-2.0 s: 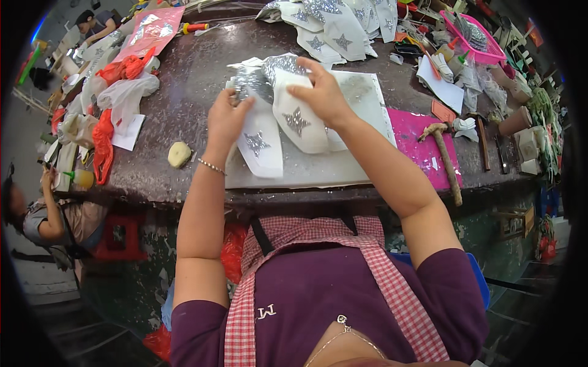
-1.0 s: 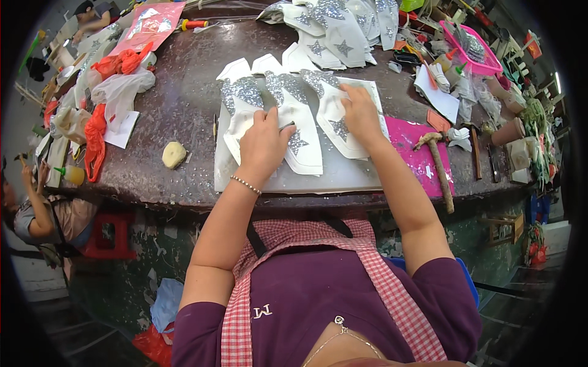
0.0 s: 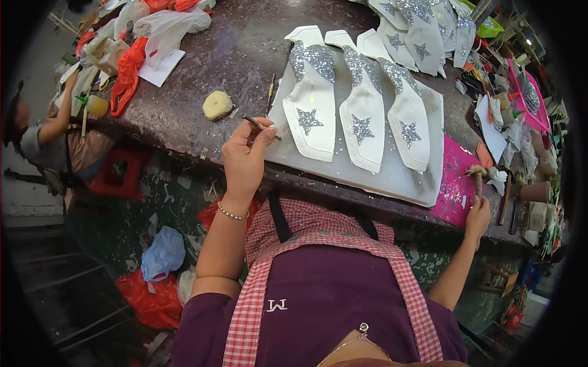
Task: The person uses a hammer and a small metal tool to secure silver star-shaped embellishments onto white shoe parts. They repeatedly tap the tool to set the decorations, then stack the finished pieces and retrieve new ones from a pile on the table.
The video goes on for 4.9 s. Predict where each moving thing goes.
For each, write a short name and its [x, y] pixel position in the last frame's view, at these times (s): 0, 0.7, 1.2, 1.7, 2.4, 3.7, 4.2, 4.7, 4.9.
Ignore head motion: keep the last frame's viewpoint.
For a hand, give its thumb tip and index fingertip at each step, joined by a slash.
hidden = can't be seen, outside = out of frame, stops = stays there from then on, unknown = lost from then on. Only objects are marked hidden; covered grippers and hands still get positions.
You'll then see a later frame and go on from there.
claw hammer with taped head: [479, 188] [451, 149] [384, 114] [342, 44] [385, 98] [438, 42] [387, 95] [401, 106] [391, 106]
dark metal hole punch: [260, 127] [272, 90] [276, 87] [292, 86] [275, 92] [285, 99] [282, 104] stops
left hand: [269, 129]/[268, 126] [280, 93]/[279, 92] [286, 96]/[281, 96] [295, 95]/[286, 94] [286, 100]/[282, 101] [297, 110]/[285, 111] [292, 111]/[284, 112] stops
right hand: [479, 198]/[485, 195] [445, 172]/[442, 158] [392, 143]/[389, 119] [379, 86]/[371, 50] [388, 129]/[391, 96] [433, 99]/[429, 54] [392, 130]/[393, 92] [400, 142]/[405, 112] [394, 137]/[399, 107]

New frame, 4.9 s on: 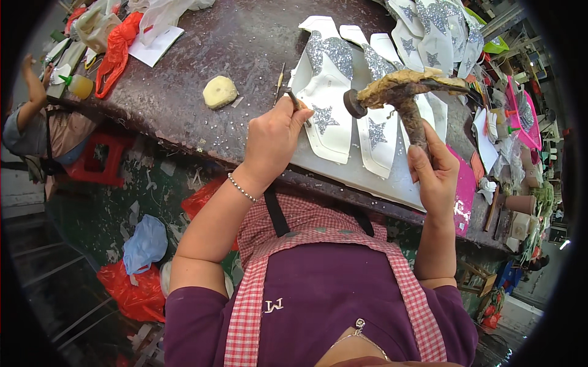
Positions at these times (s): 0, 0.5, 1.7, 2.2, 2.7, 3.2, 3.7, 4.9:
claw hammer with taped head: [410, 115] [387, 90] [417, 123] [524, 161] [441, 142] [405, 142] [432, 120] [513, 115]
dark metal hole punch: [295, 101] [316, 112] [300, 112] [329, 126] [331, 111] [337, 84] [363, 100] [355, 101]
left hand: [308, 111]/[299, 111] [316, 119]/[309, 115] [314, 124]/[307, 123] [328, 138]/[318, 136] [342, 117]/[338, 115] [350, 95]/[346, 95] [365, 109]/[359, 105] [359, 113]/[354, 111]
right hand: [411, 148]/[418, 118] [410, 124]/[409, 85] [422, 159]/[428, 125] [498, 183]/[500, 135] [439, 173]/[445, 149] [411, 166]/[417, 142] [438, 154]/[443, 132] [482, 142]/[485, 108]

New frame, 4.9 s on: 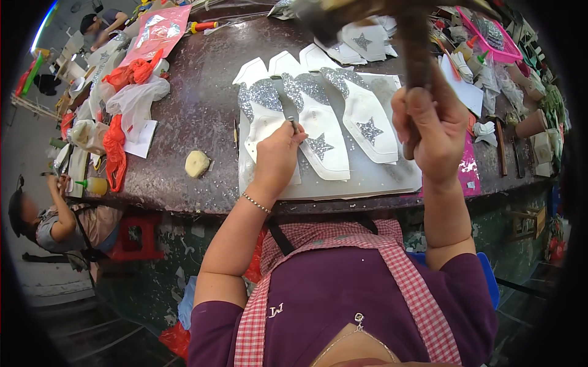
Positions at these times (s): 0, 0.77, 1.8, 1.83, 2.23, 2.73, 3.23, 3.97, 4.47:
claw hammer with taped head: [415, 50] [390, 81] [434, 92] [455, 90] [388, 126] [396, 109] [392, 127] [437, 135] [388, 125]
dark metal hole punch: [294, 127] [295, 135] [306, 144] [308, 144] [287, 141] [307, 151] [294, 142] [328, 157] [324, 102]
left hand: [302, 134]/[297, 135] [305, 142]/[300, 141] [315, 151]/[306, 150] [316, 152]/[308, 150] [306, 145]/[302, 148] [316, 158]/[312, 155] [315, 152]/[311, 154] [326, 166]/[322, 164] [337, 110]/[333, 114]
right hand: [390, 105]/[382, 68] [396, 122]/[393, 89] [428, 129]/[418, 98] [446, 125]/[431, 93] [403, 155]/[400, 123] [409, 147]/[405, 119] [405, 158]/[405, 125] [424, 169]/[424, 129] [403, 145]/[402, 124]

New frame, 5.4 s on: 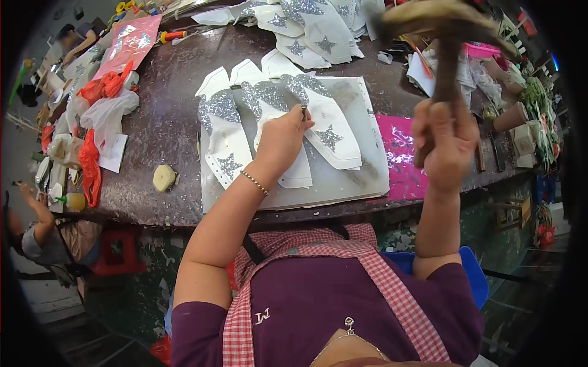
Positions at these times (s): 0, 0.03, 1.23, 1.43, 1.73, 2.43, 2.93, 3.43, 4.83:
claw hammer with taped head: [447, 73] [463, 78] [384, 109] [391, 117] [419, 94] [413, 118] [401, 129] [480, 110] [417, 138]
dark metal hole punch: [304, 113] [306, 113] [292, 113] [301, 120] [308, 124] [310, 125] [305, 123] [319, 138] [306, 129]
left hand: [310, 123]/[304, 121] [311, 122]/[305, 120] [309, 124]/[303, 125] [312, 128]/[306, 126] [317, 135]/[310, 132] [320, 138]/[315, 135] [321, 139]/[316, 136] [328, 149]/[323, 147] [323, 138]/[322, 141]
right hand: [427, 113]/[427, 73] [422, 112]/[423, 73] [398, 137]/[395, 107] [403, 144]/[404, 116] [428, 129]/[427, 100] [419, 146]/[419, 119] [415, 156]/[413, 127] [467, 142]/[466, 106] [423, 165]/[424, 138]

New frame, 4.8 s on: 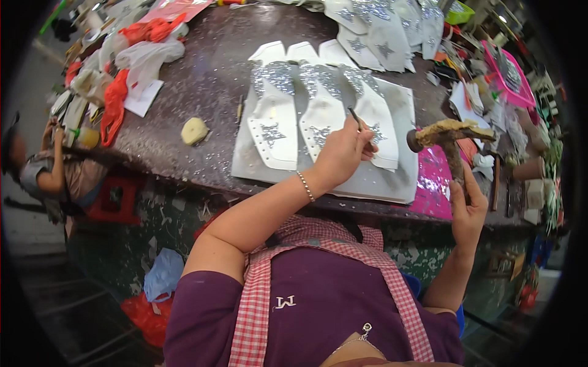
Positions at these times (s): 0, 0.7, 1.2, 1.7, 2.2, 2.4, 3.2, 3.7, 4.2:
claw hammer with taped head: [453, 158] [394, 142] [367, 146] [369, 144] [388, 50] [301, 69] [328, 73] [330, 76] [326, 85]
dark metal hole punch: [356, 120] hidden hidden [213, 127] stops
slim metal punch: hidden hidden [245, 91] [253, 91] [270, 90] [272, 91] [260, 93] [241, 93] [244, 101]
left hand: [369, 133]/[366, 137] [245, 110]/[236, 112] [256, 94]/[257, 84] [264, 96]/[260, 95] [274, 100]/[266, 97] [273, 98]/[265, 95] [267, 103]/[258, 101] [255, 101]/[251, 102] [254, 108]/[248, 110]
right hand: [453, 183]/[459, 159] [398, 172]/[400, 149] [372, 172]/[374, 148] [372, 169]/[374, 145] [370, 90]/[372, 55] [330, 97]/[324, 66] [343, 102]/[343, 76] [341, 104]/[340, 76] [335, 112]/[335, 87]

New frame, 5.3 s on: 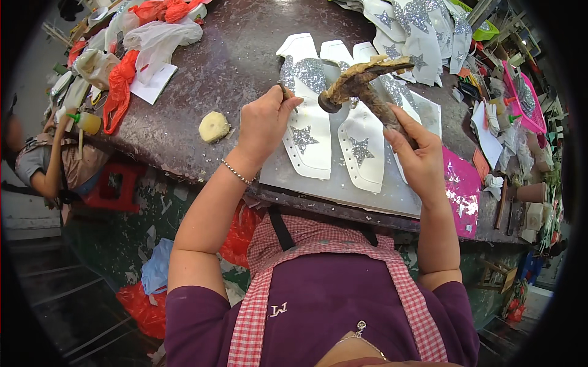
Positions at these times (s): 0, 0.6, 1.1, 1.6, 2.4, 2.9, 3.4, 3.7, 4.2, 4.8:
claw hammer with taped head: [376, 103] [414, 60] [418, 124] [440, 138] [438, 149] [432, 154] [437, 165] [436, 163] [433, 153] [446, 122]
slim metal punch: [285, 92] [301, 94] [206, 94] [266, 102] [248, 119] [299, 106] [355, 95] [345, 93] [359, 100] [342, 87]
pale yellow wax lump: [213, 127] [213, 127] hidden hidden [261, 119] [243, 116] [224, 114] stops
left hand: [296, 100]/[287, 100] [306, 104]/[295, 101] [230, 94]/[226, 102] [279, 100]/[278, 100] [260, 128]/[250, 127] [238, 110]/[232, 98] [362, 105]/[357, 102] [356, 102]/[350, 99] [361, 110]/[354, 107] [355, 101]/[350, 103]
right hand: [387, 134]/[388, 110] [394, 107]/[398, 69] [421, 153]/[424, 128] [437, 169]/[442, 145] [435, 175]/[441, 153] [431, 181]/[437, 158] [435, 191]/[441, 170] [434, 189]/[440, 168] [434, 179]/[439, 158] [446, 151]/[452, 126]

